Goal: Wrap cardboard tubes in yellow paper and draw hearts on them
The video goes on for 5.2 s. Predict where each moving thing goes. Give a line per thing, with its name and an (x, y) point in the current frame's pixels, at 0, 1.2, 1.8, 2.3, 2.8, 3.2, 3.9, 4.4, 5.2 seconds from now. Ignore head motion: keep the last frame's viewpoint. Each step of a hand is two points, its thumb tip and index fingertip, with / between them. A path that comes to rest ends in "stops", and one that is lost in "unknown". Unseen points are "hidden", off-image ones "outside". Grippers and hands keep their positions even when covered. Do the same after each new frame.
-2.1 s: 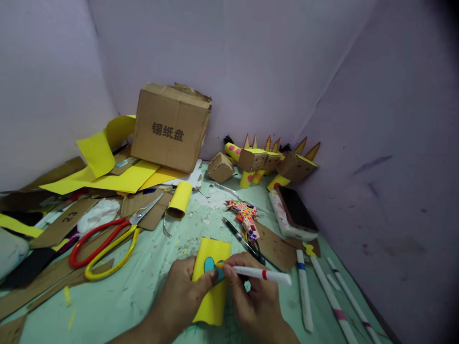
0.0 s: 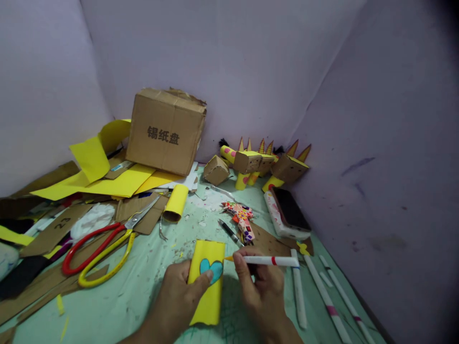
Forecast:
white marker with red band and orange tip: (260, 260) (246, 276) (272, 294) (259, 270) (256, 270) (257, 271) (255, 282) (253, 283) (241, 294)
white marker cap: (293, 262) (260, 303) (321, 322) (298, 275) (294, 277) (296, 277) (294, 295) (290, 292) (277, 298)
left hand: (215, 267)/(207, 284) (221, 277)/(217, 274) (221, 275)/(215, 271) (219, 277)/(214, 272) (219, 276)/(215, 270) (220, 276)/(215, 271) (219, 274)/(212, 271) (219, 273)/(211, 272) (215, 273)/(209, 274)
right hand: (237, 257)/(234, 262) (212, 280)/(231, 264) (239, 270)/(231, 271) (226, 267)/(224, 267) (225, 268)/(222, 268) (226, 267)/(223, 269) (225, 275)/(221, 281) (223, 280)/(219, 285) (212, 294)/(207, 300)

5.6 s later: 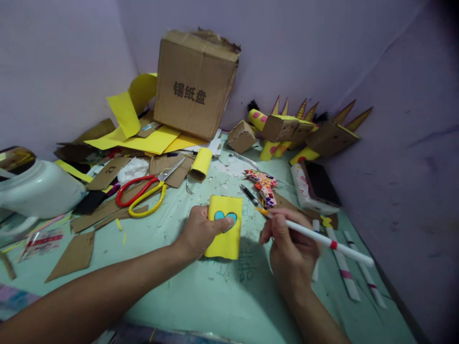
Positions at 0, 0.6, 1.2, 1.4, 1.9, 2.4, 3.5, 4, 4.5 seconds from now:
yellow paper-wrapped cardboard tube: (224, 227) (227, 232) (233, 233) (231, 236) (227, 241) (224, 238) stops
blue paper heart: (225, 220) (228, 224) (234, 227) (233, 230) (228, 234) (226, 231) stops
white marker with red band and orange tip: (310, 233) (267, 226) (272, 228) (270, 228) (264, 233) (329, 251) (251, 264) (249, 263) (252, 266)
white marker cap: (365, 260) (287, 245) (294, 249) (291, 250) (286, 254) (407, 287) (286, 300) (283, 296) (288, 298)
left hand: (238, 221)/(232, 221) (246, 226)/(239, 225) (242, 223)/(243, 220) (240, 227)/(242, 220) (235, 235)/(231, 229) (230, 230)/(228, 224) (230, 230)/(222, 223) stops
right hand: (268, 216)/(263, 215) (240, 224)/(250, 210) (246, 222)/(255, 212) (243, 225)/(252, 212) (237, 229)/(246, 217) (293, 225)/(274, 224) (225, 245)/(225, 242) (225, 246)/(223, 242) (228, 248)/(225, 246)

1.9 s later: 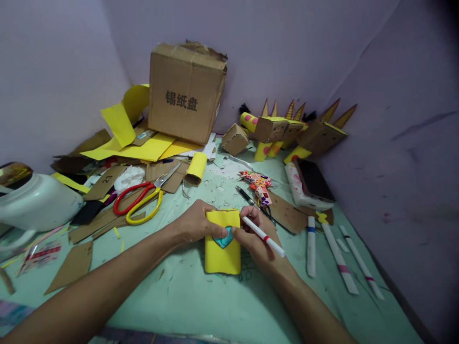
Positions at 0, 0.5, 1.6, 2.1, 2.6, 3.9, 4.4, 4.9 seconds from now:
white marker with red band and orange tip: (259, 232) (316, 245) (246, 264) (245, 263) (248, 266) (250, 266) (256, 266) (265, 256)
white marker cap: (280, 251) (384, 273) (280, 296) (278, 293) (282, 295) (285, 294) (292, 286) (304, 266)
left hand: (230, 236)/(227, 230) (226, 232)/(224, 226) (226, 232)/(218, 225) (225, 232)/(219, 225) (225, 233)/(217, 226) (225, 233)/(219, 225) stops
right hand: (233, 230)/(241, 218) (282, 223)/(266, 223) (221, 247)/(221, 244) (222, 248)/(219, 244) (224, 250)/(221, 248) (225, 254)/(222, 253) (230, 254)/(227, 256) (235, 248)/(235, 254)

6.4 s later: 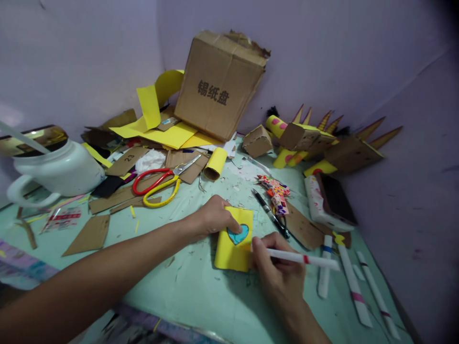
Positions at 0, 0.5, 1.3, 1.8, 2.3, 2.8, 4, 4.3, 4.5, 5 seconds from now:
yellow paper-wrapped cardboard tube: (234, 239) (236, 241) (241, 241) (240, 239) (241, 239) (241, 228) (235, 228) (235, 227) (239, 231) (246, 236)
blue paper heart: (238, 233) (237, 234) (262, 230) (271, 231) (261, 220) (261, 220) (261, 220) (259, 221) (275, 214) (267, 223)
white marker with red band and orange tip: (288, 256) (279, 243) (308, 247) (310, 238) (302, 232) (290, 230) (276, 231) (266, 234) (297, 235) (299, 240)
white marker cap: (332, 265) (290, 272) (333, 282) (333, 262) (310, 257) (279, 256) (255, 242) (249, 251) (288, 252) (306, 264)
left hand: (241, 233)/(237, 226) (247, 233)/(243, 228) (257, 213)/(246, 225) (258, 212)/(246, 225) (257, 213)/(245, 225) (246, 206)/(235, 199) (231, 216)/(214, 190) (238, 232)/(220, 188) (235, 230)/(221, 192) (246, 242)/(242, 223)
right hand: (255, 236)/(258, 253) (254, 228)/(259, 217) (278, 224)/(283, 221) (287, 223)/(288, 218) (284, 220)/(288, 208) (295, 226)/(289, 204) (266, 220)/(279, 223) (261, 223)/(268, 225) (276, 216)/(290, 225) (269, 225)/(281, 231)

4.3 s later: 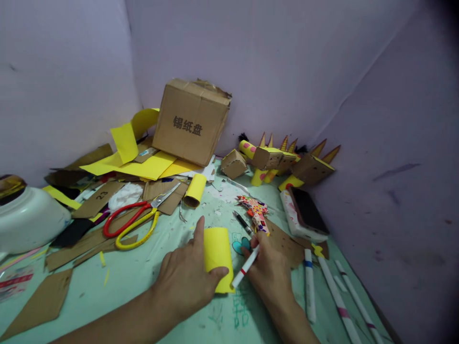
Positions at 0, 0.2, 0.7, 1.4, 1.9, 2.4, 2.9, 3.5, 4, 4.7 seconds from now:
yellow paper-wrapped cardboard tube: (218, 259) (223, 262) (228, 268) (232, 261) (230, 261) (231, 266) (230, 269) (226, 275) stops
blue paper heart: (242, 247) (254, 239) (247, 250) (233, 259) (234, 259) (232, 262) (232, 264) stops
white marker with red band and orange tip: (250, 260) (277, 258) (278, 264) (255, 263) (248, 265) (249, 266) (249, 269) (250, 288) (252, 290) (255, 289)
white marker cap: (235, 283) (270, 279) (287, 290) (237, 279) (227, 284) (228, 283) (229, 289) (234, 331) (239, 335) (245, 336)
left hand: (221, 264)/(200, 217) (218, 262)/(202, 220) (228, 275)/(223, 253) (237, 271)/(235, 254) (238, 263)/(231, 255) (238, 267)/(228, 262) (237, 270)/(227, 266) (233, 267)/(223, 269) (232, 264)/(226, 267) (231, 265)/(227, 264)
right hand: (244, 249)/(251, 249) (255, 241)/(269, 248) (248, 253)/(262, 255) (240, 255)/(253, 251) (238, 261)/(247, 251) (239, 257)/(249, 258) (237, 257)/(248, 262) (236, 262)/(249, 277) stops

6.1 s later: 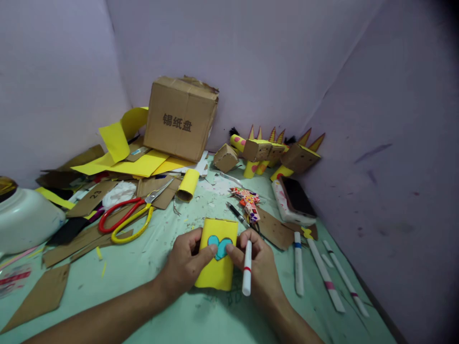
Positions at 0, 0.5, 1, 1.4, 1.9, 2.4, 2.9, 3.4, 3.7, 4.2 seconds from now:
yellow paper-wrapped cardboard tube: (217, 254) (218, 256) (217, 259) (212, 256) (205, 244) (212, 249) (231, 268) (220, 262) (213, 258) (203, 252)
blue paper heart: (219, 247) (222, 249) (218, 250) (213, 247) (205, 235) (214, 252) hidden hidden hidden hidden
white marker with red band and orange tip: (248, 258) (252, 263) (256, 270) (256, 266) (242, 247) (257, 229) (252, 234) (257, 238) (266, 242) (240, 239)
white marker cap: (246, 288) (257, 298) (271, 313) (271, 305) (220, 267) (223, 233) hidden hidden hidden (203, 234)
left hand: (223, 245)/(218, 247) (224, 248)/(219, 247) (227, 249)/(223, 249) (224, 246)/(219, 248) (216, 230)/(211, 233) (217, 250)/(219, 236) (206, 270)/(230, 259) unknown
right hand: (225, 248)/(243, 250) (222, 251)/(244, 251) (222, 250)/(245, 255) (222, 254)/(242, 254) (249, 240)/(244, 229) (262, 224)/(256, 224) (251, 228)/(260, 237) (241, 238)/(240, 237) (264, 236)/(252, 228) (249, 245)/(234, 240)

